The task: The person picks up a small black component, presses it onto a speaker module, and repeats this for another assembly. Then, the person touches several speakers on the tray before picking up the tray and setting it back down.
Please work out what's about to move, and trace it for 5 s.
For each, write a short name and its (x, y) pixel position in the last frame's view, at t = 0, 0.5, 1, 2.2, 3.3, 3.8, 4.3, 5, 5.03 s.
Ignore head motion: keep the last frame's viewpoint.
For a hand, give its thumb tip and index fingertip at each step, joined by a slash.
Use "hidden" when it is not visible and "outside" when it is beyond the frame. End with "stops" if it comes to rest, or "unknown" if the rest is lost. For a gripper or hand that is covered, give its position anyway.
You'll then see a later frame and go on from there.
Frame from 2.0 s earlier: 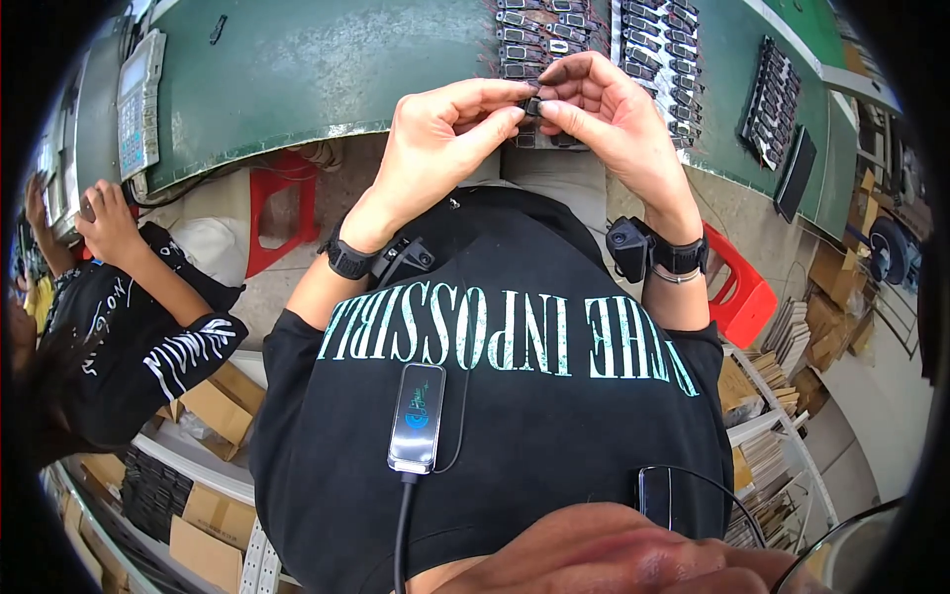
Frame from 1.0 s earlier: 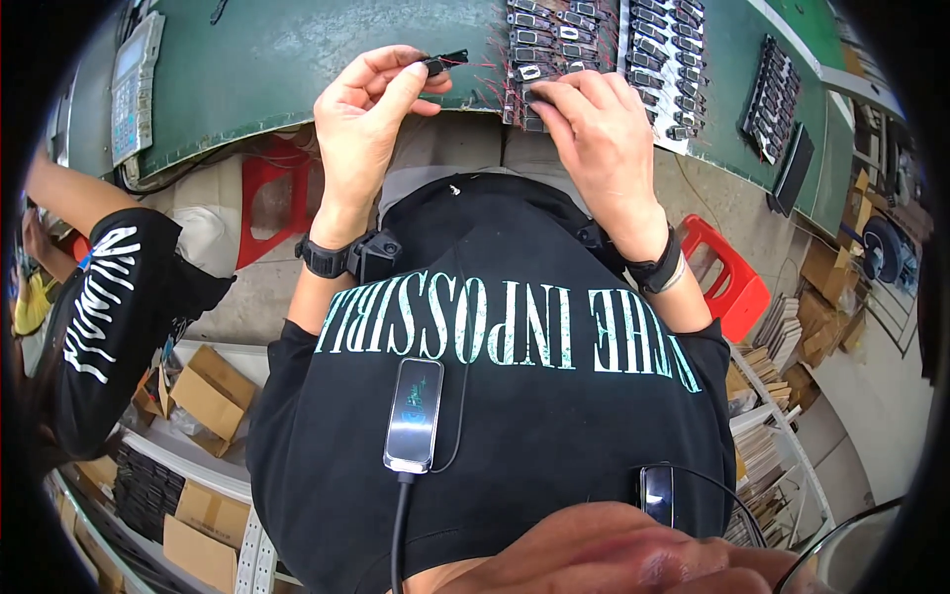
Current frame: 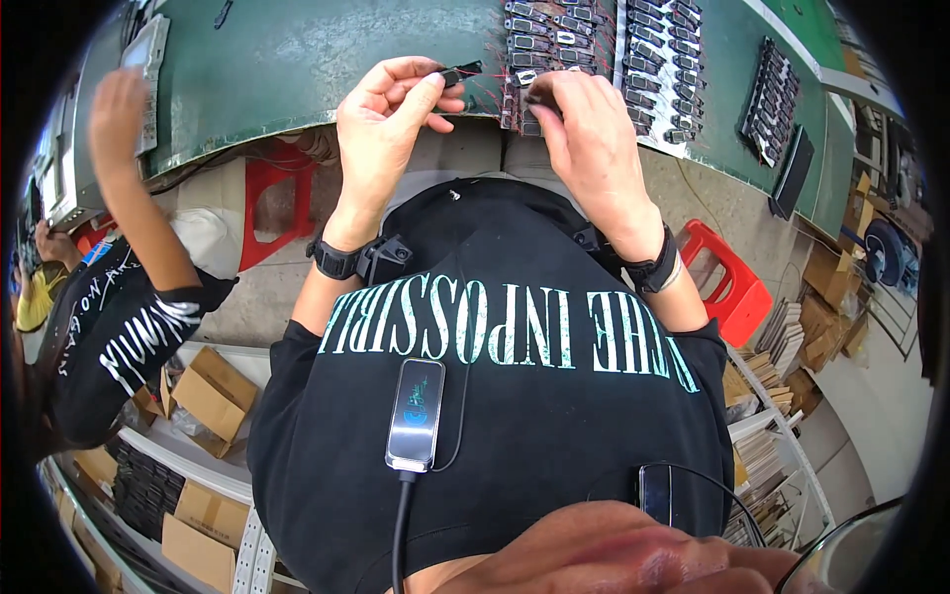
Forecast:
black speaker module: (459, 73) (534, 101) (530, 110) (530, 110) hidden hidden hidden hidden hidden
black speaker module: hidden hidden (148, 111) outside hidden (545, 61) (540, 84) (532, 84) (532, 84)
small black component with red wires: (533, 97) (642, 99) (645, 106) (589, 63) (642, 80) (593, 95) (550, 94) (542, 87) (542, 87)
left hand: (435, 78)/(440, 65) (522, 100)/(514, 88) (364, 65)/(359, 56) (353, 24)/(344, 2) (552, 111)/(557, 86) (537, 61)/(538, 40) (519, 68)/(526, 63) (513, 74)/(519, 76) (513, 75)/(520, 76)
right hand: (541, 110)/(541, 87) (648, 111)/(653, 84) (644, 121)/(647, 85) (613, 64)/(597, 47) (660, 93)/(655, 74) (612, 109)/(610, 88) (563, 105)/(566, 84) (553, 94)/(555, 76) (553, 95)/(555, 78)

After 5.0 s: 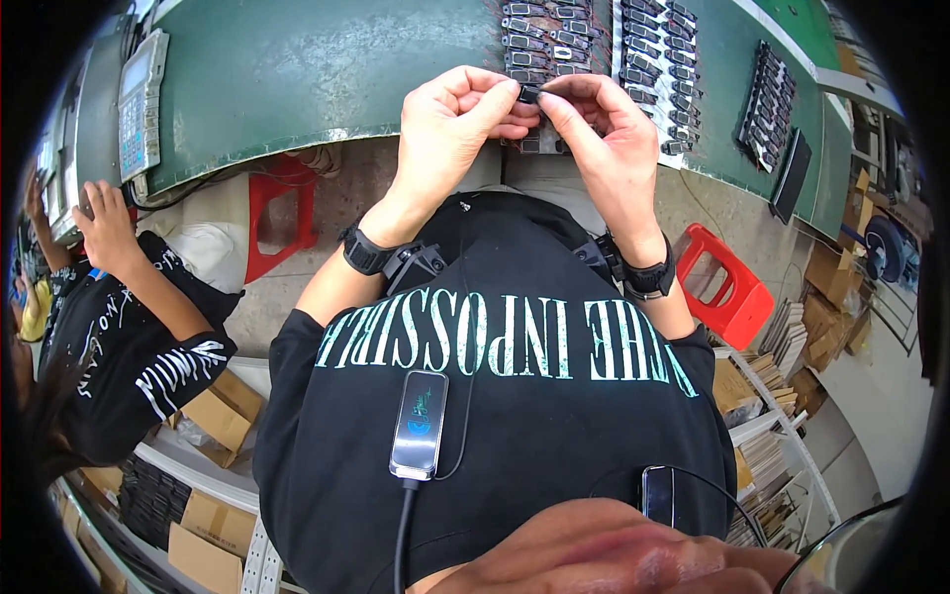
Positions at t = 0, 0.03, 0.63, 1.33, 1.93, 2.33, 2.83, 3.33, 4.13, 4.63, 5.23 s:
black speaker module: (527, 94) (527, 93) (532, 94) (519, 103) (520, 100) (516, 99) (517, 81) (506, 111) (497, 118) (492, 119) (488, 118)
small black component with red wires: (537, 97) (538, 96) (541, 96) (530, 104) (530, 99) (526, 101) (528, 79) hidden hidden hidden hidden
left hand: (510, 85)/(516, 86) (511, 85)/(517, 87) (516, 88)/(520, 89) (506, 91)/(513, 92) (510, 94)/(516, 92) (501, 99)/(509, 87) (511, 85)/(507, 71) (492, 96)/(499, 101) (487, 110)/(506, 120) stops
right hand: (548, 102)/(550, 86) (547, 103)/(549, 88) (551, 97)/(547, 88) (542, 107)/(533, 87) (539, 105)/(536, 78) (535, 104)/(529, 70) (533, 92)/(526, 54) (534, 120)/(527, 96) (528, 126)/(524, 110) (525, 129)/(521, 109) (523, 127)/(516, 112)

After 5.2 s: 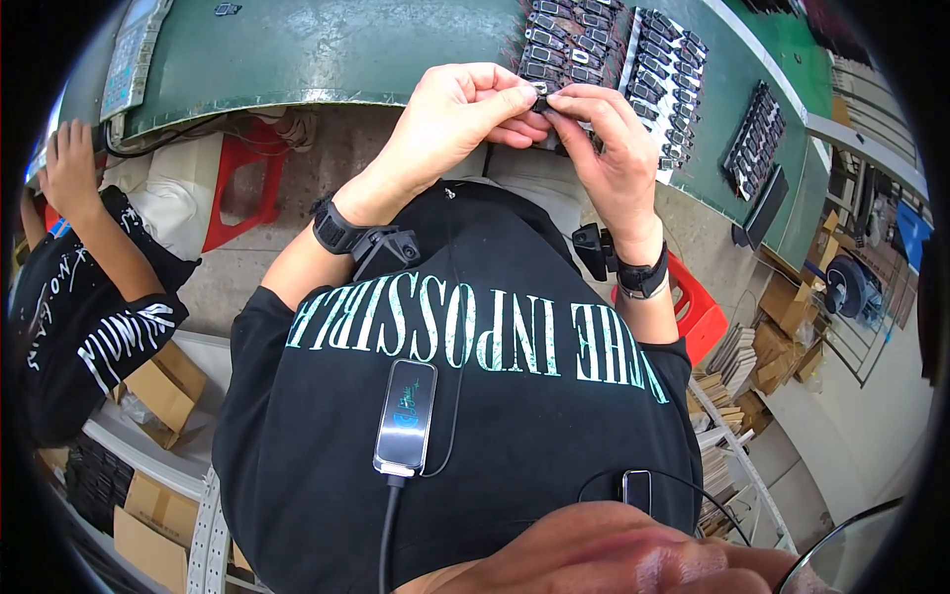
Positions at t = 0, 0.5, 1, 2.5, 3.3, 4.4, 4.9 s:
black speaker module: (540, 97) (551, 96) (551, 88) (476, 83) (318, 70) (439, 91) (479, 95)
small black component with red wires: hidden (549, 99) (549, 92) hidden (405, 59) stops
small black component with red wires: hidden hidden hidden hidden hidden (551, 154) (653, 178)
left hand: (529, 89)/(540, 102) (547, 90)/(551, 82) (545, 74)/(560, 83) (465, 98)/(467, 87) (294, 97)/(301, 85) (426, 111)/(429, 100) (474, 112)/(476, 105)
right hand: (559, 116)/(559, 99) (574, 105)/(572, 78) (582, 95)/(572, 76) (549, 163)/(549, 145) (497, 88)/(483, 71) (554, 168)/(562, 142) (570, 170)/(573, 153)

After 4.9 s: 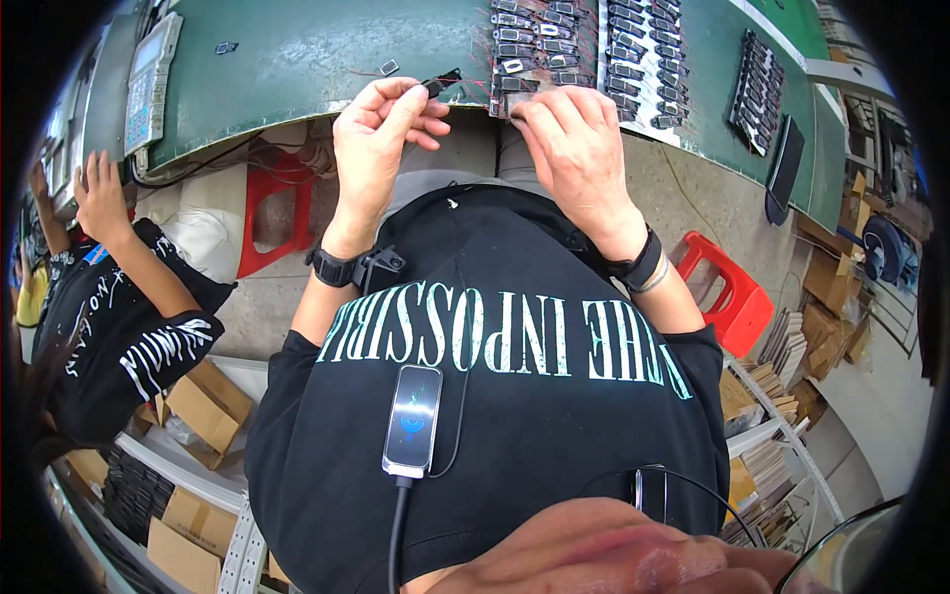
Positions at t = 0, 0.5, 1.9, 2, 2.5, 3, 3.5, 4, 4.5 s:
black speaker module: (438, 83) (518, 108) (528, 74) (528, 74) (528, 74) (528, 74) (528, 74) hidden hidden
small black component with red wires: (605, 111) (709, 125) (610, 120) (620, 119) (688, 106) (703, 109) (695, 108) (671, 79) (657, 68)
left hand: (416, 91)/(422, 86) (511, 101)/(505, 109) (540, 80)/(561, 32) (555, 74)/(570, 20) (579, 4)/outside (600, 9)/outside outside (230, 76)/(230, 64) (196, 52)/(198, 39)
right hand: (525, 126)/(519, 107) (716, 134)/(709, 116) (620, 128)/(617, 115) (629, 126)/(626, 114) (692, 107)/(680, 88) (709, 112)/(696, 93) (703, 116)/(687, 88) (693, 93)/(672, 61) (653, 85)/(643, 57)

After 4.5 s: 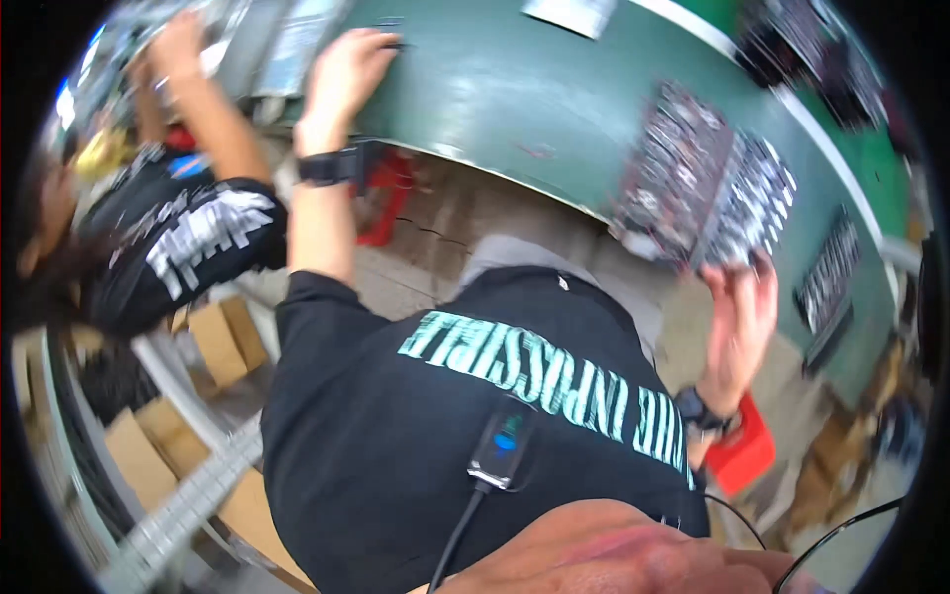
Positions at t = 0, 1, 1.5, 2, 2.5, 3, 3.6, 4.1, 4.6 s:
black speaker module: (392, 43) (637, 160) (566, 97) stops
small black component with red wires: (754, 263) (707, 227) (700, 223) (679, 225) (667, 240) stops
left hand: (386, 51)/(389, 37) (654, 186)/(664, 161) (651, 199)/(657, 181) (660, 231)/(662, 218) (647, 239)/(649, 233) (650, 223)/(653, 224) (656, 227)/(663, 221) (646, 226)/(650, 224) (662, 224)/(668, 214)
right hand: (746, 277)/(748, 249) (717, 233)/(710, 218) (708, 229)/(704, 215) (686, 233)/(687, 219) (678, 241)/(672, 225) (679, 242)/(667, 227) (679, 241)/(673, 223) stops

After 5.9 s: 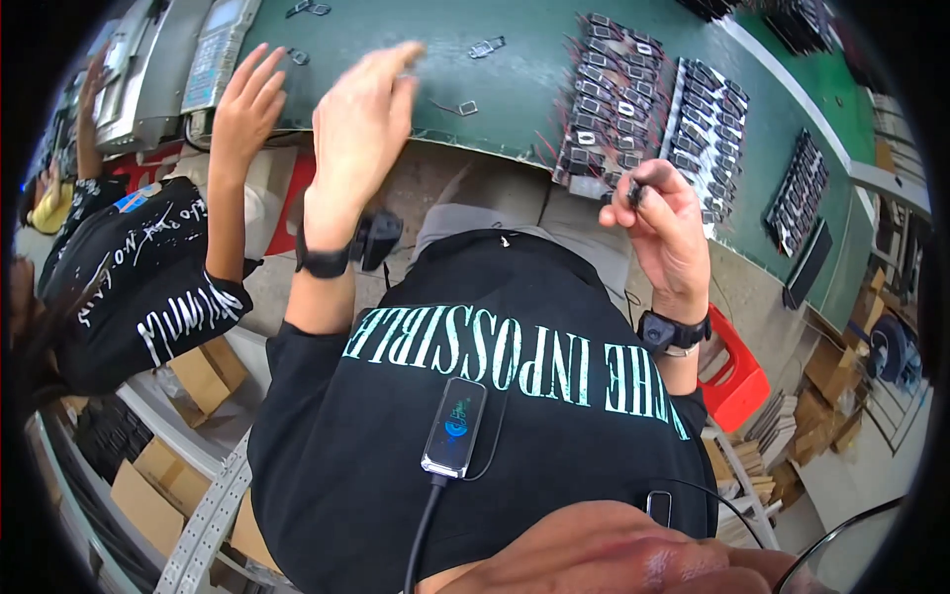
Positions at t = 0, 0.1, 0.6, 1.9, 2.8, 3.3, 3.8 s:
black speaker module: (485, 48) (485, 48) (481, 43) (599, 135) (598, 161) (586, 184) (604, 186)
small black component with red wires: (635, 192) (630, 184) (622, 167) (614, 139) (606, 164) hidden hidden
metal tray of speaker modules: (615, 107) (615, 107) (615, 107) (615, 107) (615, 107) (615, 107) (619, 126)
left hand: (447, 97)/(438, 100) (429, 52)/(419, 41) (478, 51)/(466, 38) (586, 145)/(593, 120) (591, 166)/(593, 153) (577, 182)/(569, 178) (581, 179)/(594, 162)
right hand: (635, 190)/(626, 168) (636, 188)/(629, 166) (636, 167)/(631, 151) (622, 147)/(624, 132) (613, 170)/(610, 153) (627, 236)/(615, 227) (626, 211)/(602, 209)

